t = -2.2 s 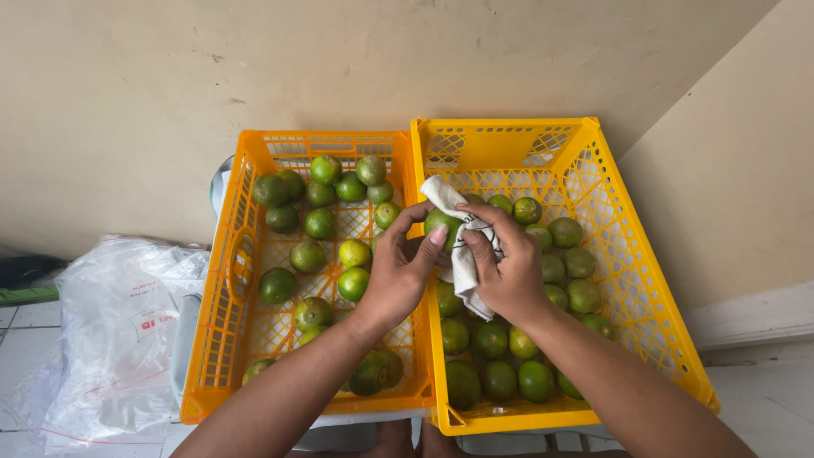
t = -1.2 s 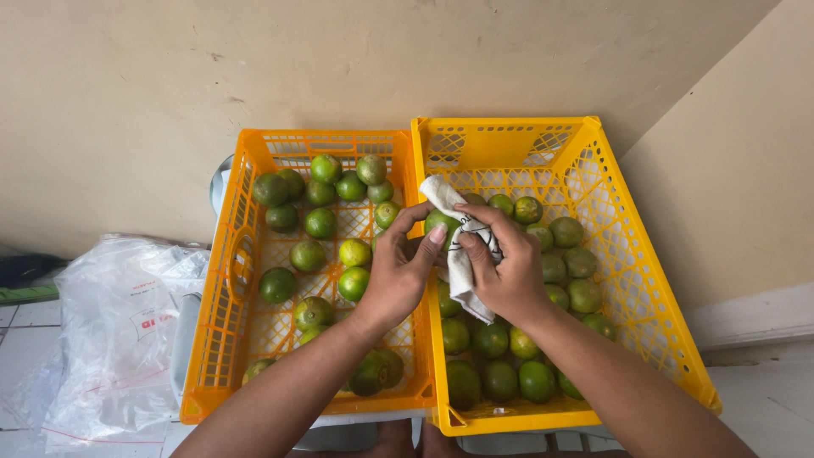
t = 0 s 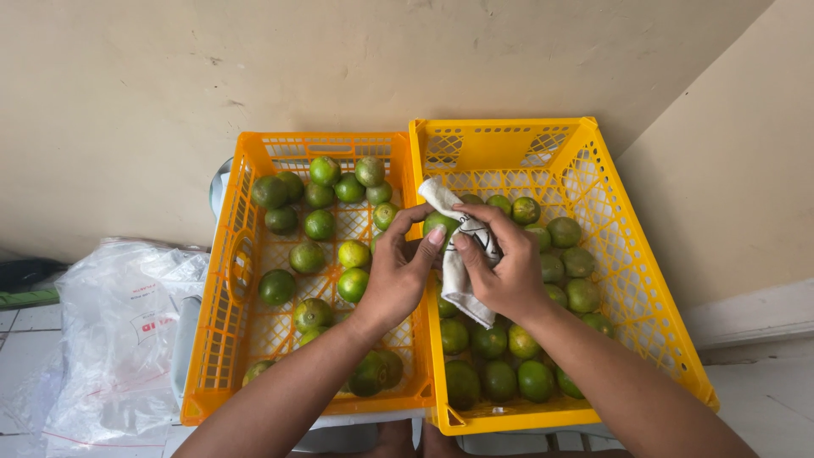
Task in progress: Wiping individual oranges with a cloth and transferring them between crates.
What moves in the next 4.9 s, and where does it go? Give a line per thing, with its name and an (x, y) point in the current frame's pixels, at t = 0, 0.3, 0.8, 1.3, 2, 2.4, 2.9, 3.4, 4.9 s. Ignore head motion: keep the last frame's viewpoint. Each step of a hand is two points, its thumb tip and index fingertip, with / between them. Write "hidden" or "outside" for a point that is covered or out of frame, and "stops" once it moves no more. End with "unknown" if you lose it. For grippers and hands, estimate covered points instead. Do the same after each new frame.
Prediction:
left hand: (435, 233)/(440, 211) (434, 232)/(440, 211) (436, 229)/(443, 212) (435, 229)/(441, 211) (436, 234)/(442, 213) (436, 235)/(441, 208) (442, 238)/(445, 206) (445, 241)/(443, 206) (419, 227)/(433, 209)
right hand: (460, 236)/(455, 212) (471, 230)/(459, 211) (464, 233)/(456, 214) (470, 229)/(458, 210) (458, 238)/(456, 211) (453, 240)/(453, 213) (467, 229)/(456, 209) (475, 223)/(462, 209) (452, 237)/(452, 213)

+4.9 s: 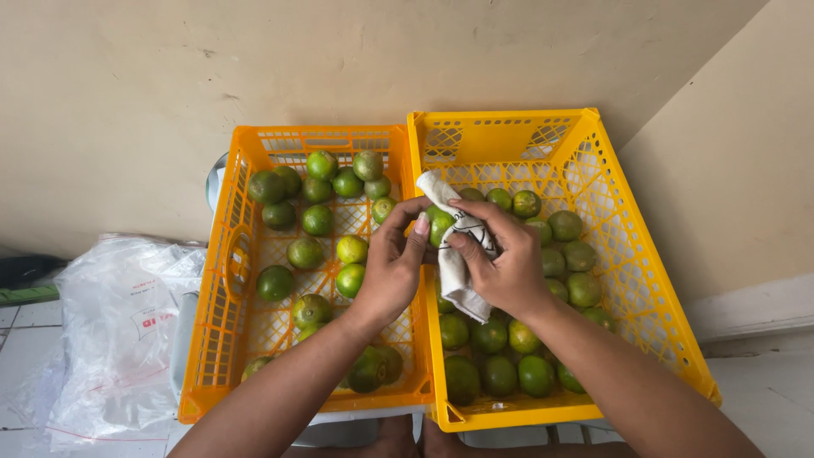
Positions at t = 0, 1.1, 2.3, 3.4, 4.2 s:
left hand: (419, 222)/(433, 204) (436, 229)/(438, 207) (430, 225)/(428, 201) (419, 213)/(426, 198) (422, 214)/(427, 205)
right hand: (452, 232)/(452, 208) (451, 233)/(447, 217) (448, 236)/(454, 207) (452, 236)/(447, 209) (440, 245)/(447, 206)

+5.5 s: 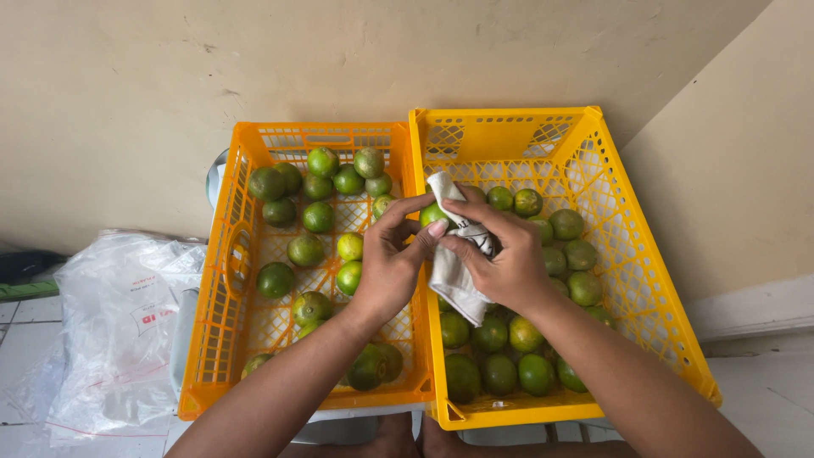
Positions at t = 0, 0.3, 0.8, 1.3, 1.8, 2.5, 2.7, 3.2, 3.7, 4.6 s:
white printed cloth: (453, 252) (459, 250) (465, 253) (461, 250) (462, 254) (460, 255) (457, 262) (471, 245) (495, 228) (498, 318)
green orange: (434, 220) (433, 221) (438, 224) (435, 219) (435, 221) (439, 226) (446, 226) (433, 211) (418, 203) (458, 224)
left hand: (439, 225)/(436, 196) (432, 223)/(437, 198) (424, 220)/(436, 197) (431, 221)/(434, 190) (434, 224)/(437, 201) (428, 223)/(441, 209) (423, 215)/(436, 205) (431, 216)/(424, 195) (427, 210)/(402, 188) (462, 253)/(455, 209)
right hand: (444, 238)/(443, 204) (454, 229)/(445, 209) (459, 224)/(455, 210) (456, 226)/(449, 207) (455, 226)/(452, 209) (457, 225)/(451, 212) (446, 239)/(449, 209) (476, 220)/(467, 204) (509, 223)/(479, 198) (444, 235)/(455, 206)

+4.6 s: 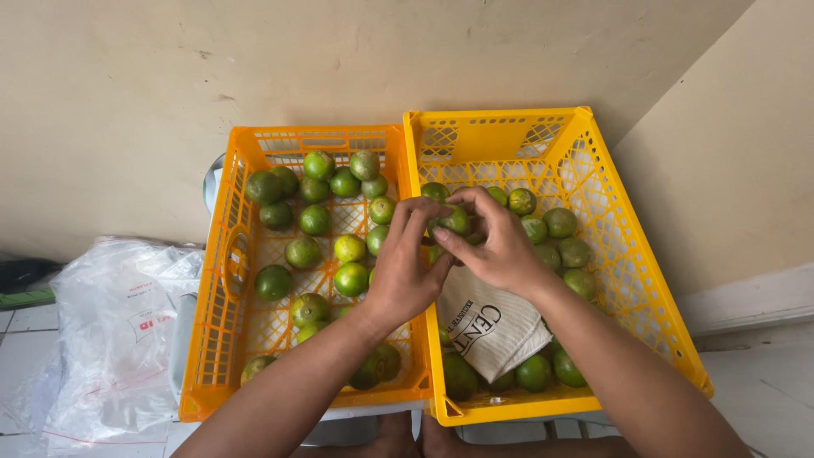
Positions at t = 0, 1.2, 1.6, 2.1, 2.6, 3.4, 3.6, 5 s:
white printed cloth: (491, 321) (491, 321) (491, 321) (489, 316) (488, 318) (493, 331) (495, 312) (450, 239)
green orange: (452, 223) (549, 196) stops
yellow-green orange: hidden hidden hidden hidden (387, 277) (375, 253) (380, 206) (423, 224)
left hand: (457, 252)/(448, 208) (458, 232)/(447, 212) (456, 233)/(449, 217) (420, 220)/(425, 210) (392, 255)/(371, 241) (386, 259)/(368, 239) (398, 215)/(371, 192) (419, 228)/(416, 198)
right hand: (438, 234)/(449, 206) (549, 203)/(561, 187) (536, 205)/(554, 193) (439, 283)/(457, 241) (447, 285)/(453, 252) (468, 299)/(452, 271) (471, 270)/(457, 247) (465, 215)/(426, 211)

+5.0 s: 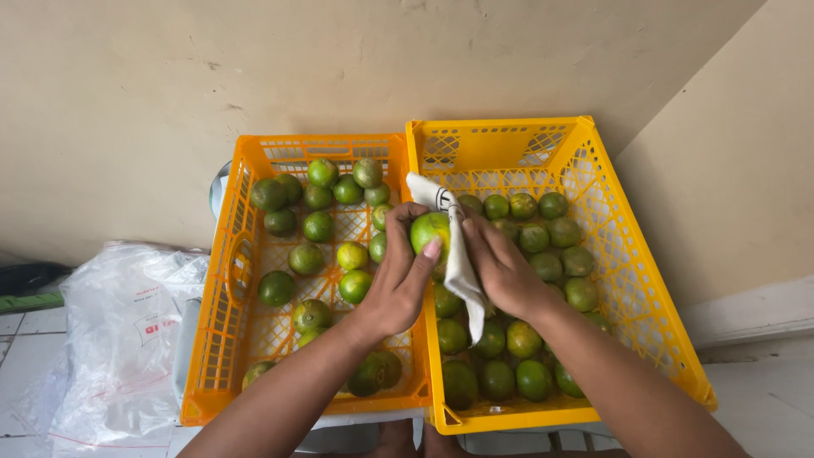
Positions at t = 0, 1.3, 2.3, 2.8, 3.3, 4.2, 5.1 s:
left hand: (427, 240)/(424, 210) (439, 236)/(435, 208) (437, 241)/(441, 208) (438, 236)/(431, 203) (432, 231)/(424, 202) (427, 238)/(428, 206) (409, 233)/(422, 206)
right hand: (472, 227)/(434, 223) (457, 235)/(443, 194) (479, 227)/(451, 198) (455, 237)/(443, 201) (449, 242)/(438, 213) (465, 231)/(443, 201) (449, 245)/(430, 215)

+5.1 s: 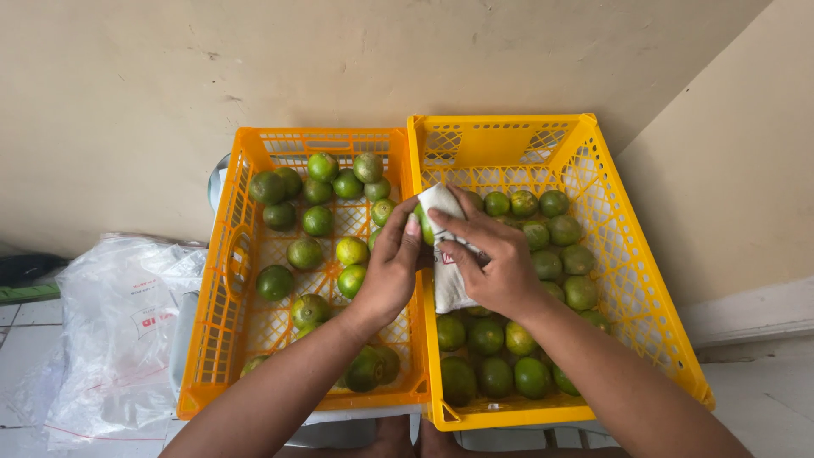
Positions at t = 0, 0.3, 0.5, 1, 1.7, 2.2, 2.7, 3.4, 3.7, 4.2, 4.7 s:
yellow-green orange: (427, 223) (439, 227) (428, 223) (443, 223) (426, 218) (431, 214) (432, 213) (443, 227) (448, 224) (446, 221) (432, 217)
left hand: (407, 226)/(420, 200) (410, 217)/(436, 197) (400, 216)/(424, 197) (419, 221)/(433, 205) (420, 225)/(422, 194) (420, 223)/(422, 191) (428, 225)/(427, 182) (441, 241)/(440, 201) (441, 239)/(441, 200) (443, 238)/(439, 198) (419, 223)/(424, 198)
right hand: (448, 238)/(428, 208) (462, 226)/(448, 195) (446, 240)/(431, 209) (466, 226)/(442, 179) (442, 240)/(431, 198) (448, 236)/(437, 202) (446, 235)/(435, 203) (460, 230)/(446, 196) (469, 226)/(452, 191) (466, 221)/(446, 190) (447, 233)/(433, 198)

